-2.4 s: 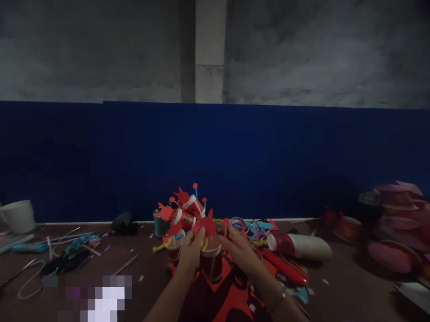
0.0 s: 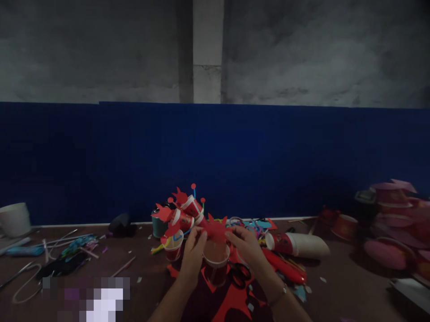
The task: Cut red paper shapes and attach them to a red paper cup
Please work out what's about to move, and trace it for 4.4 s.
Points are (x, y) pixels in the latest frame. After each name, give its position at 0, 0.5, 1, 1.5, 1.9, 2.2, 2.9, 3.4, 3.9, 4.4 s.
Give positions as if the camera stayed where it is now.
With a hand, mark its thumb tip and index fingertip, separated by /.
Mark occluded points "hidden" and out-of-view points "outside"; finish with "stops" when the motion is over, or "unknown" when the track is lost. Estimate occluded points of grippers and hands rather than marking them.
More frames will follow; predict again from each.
red paper cup decorated with red cutouts: (216, 262) (217, 262) (217, 263) (217, 264) (215, 261) (211, 257) (219, 236) (216, 214) (216, 216) (215, 217)
left hand: (208, 231)/(208, 235) (211, 233)/(209, 233) (211, 234)/(211, 236) (212, 237)/(211, 239) (208, 232)/(209, 232) (203, 228)/(202, 227) (199, 231)/(196, 223) (228, 276)/(239, 276) (238, 281)/(245, 283) (238, 282)/(244, 283)
right hand: (224, 232)/(224, 237) (226, 231)/(226, 237) (225, 235)/(223, 239) (226, 239)/(227, 243) (225, 233)/(219, 231) (219, 247)/(217, 227) (222, 243)/(224, 228) (217, 218)/(221, 213) (217, 224)/(219, 214) (215, 228)/(215, 219)

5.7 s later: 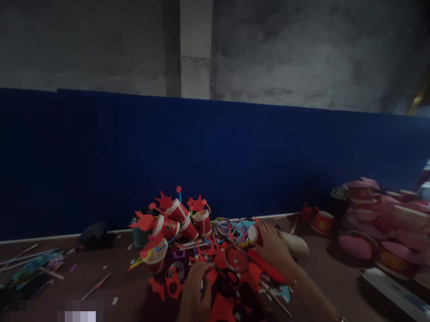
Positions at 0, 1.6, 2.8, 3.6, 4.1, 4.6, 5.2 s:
red paper cup with white rim: (257, 235) (203, 263) (192, 260) stops
black-handled scissors: hidden hidden (222, 253) (220, 260) (217, 270) (214, 268) (211, 272)
left hand: (207, 276)/(214, 268) (196, 272)/(194, 257) (188, 261)/(184, 252) (194, 256)/(186, 243) (197, 258)/(192, 253) (191, 255)/(190, 253) (189, 257)/(193, 247)
right hand: (259, 242)/(254, 229) (211, 298)/(192, 284) (222, 258)/(217, 247) (216, 272)/(209, 248) (213, 275)/(207, 252) (213, 271)/(204, 248) (213, 279)/(202, 255)

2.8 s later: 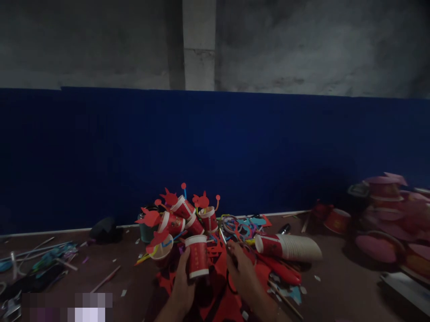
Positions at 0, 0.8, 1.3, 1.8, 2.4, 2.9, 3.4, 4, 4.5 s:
black-handled scissors: (228, 250) (226, 257) (223, 267) (220, 264) (217, 268) (218, 269) (214, 268) stops
left hand: (194, 258)/(190, 248) (199, 253)/(191, 239) (203, 255)/(197, 250) (196, 252)/(196, 250) (194, 254)/(198, 244) (196, 254)/(199, 245) (198, 257)/(202, 250) stops
right hand: (228, 256)/(223, 244) (222, 270)/(215, 245) (219, 273)/(213, 249) (219, 269)/(210, 245) (219, 276)/(207, 252) (223, 275)/(209, 254) (223, 272)/(213, 261) stops

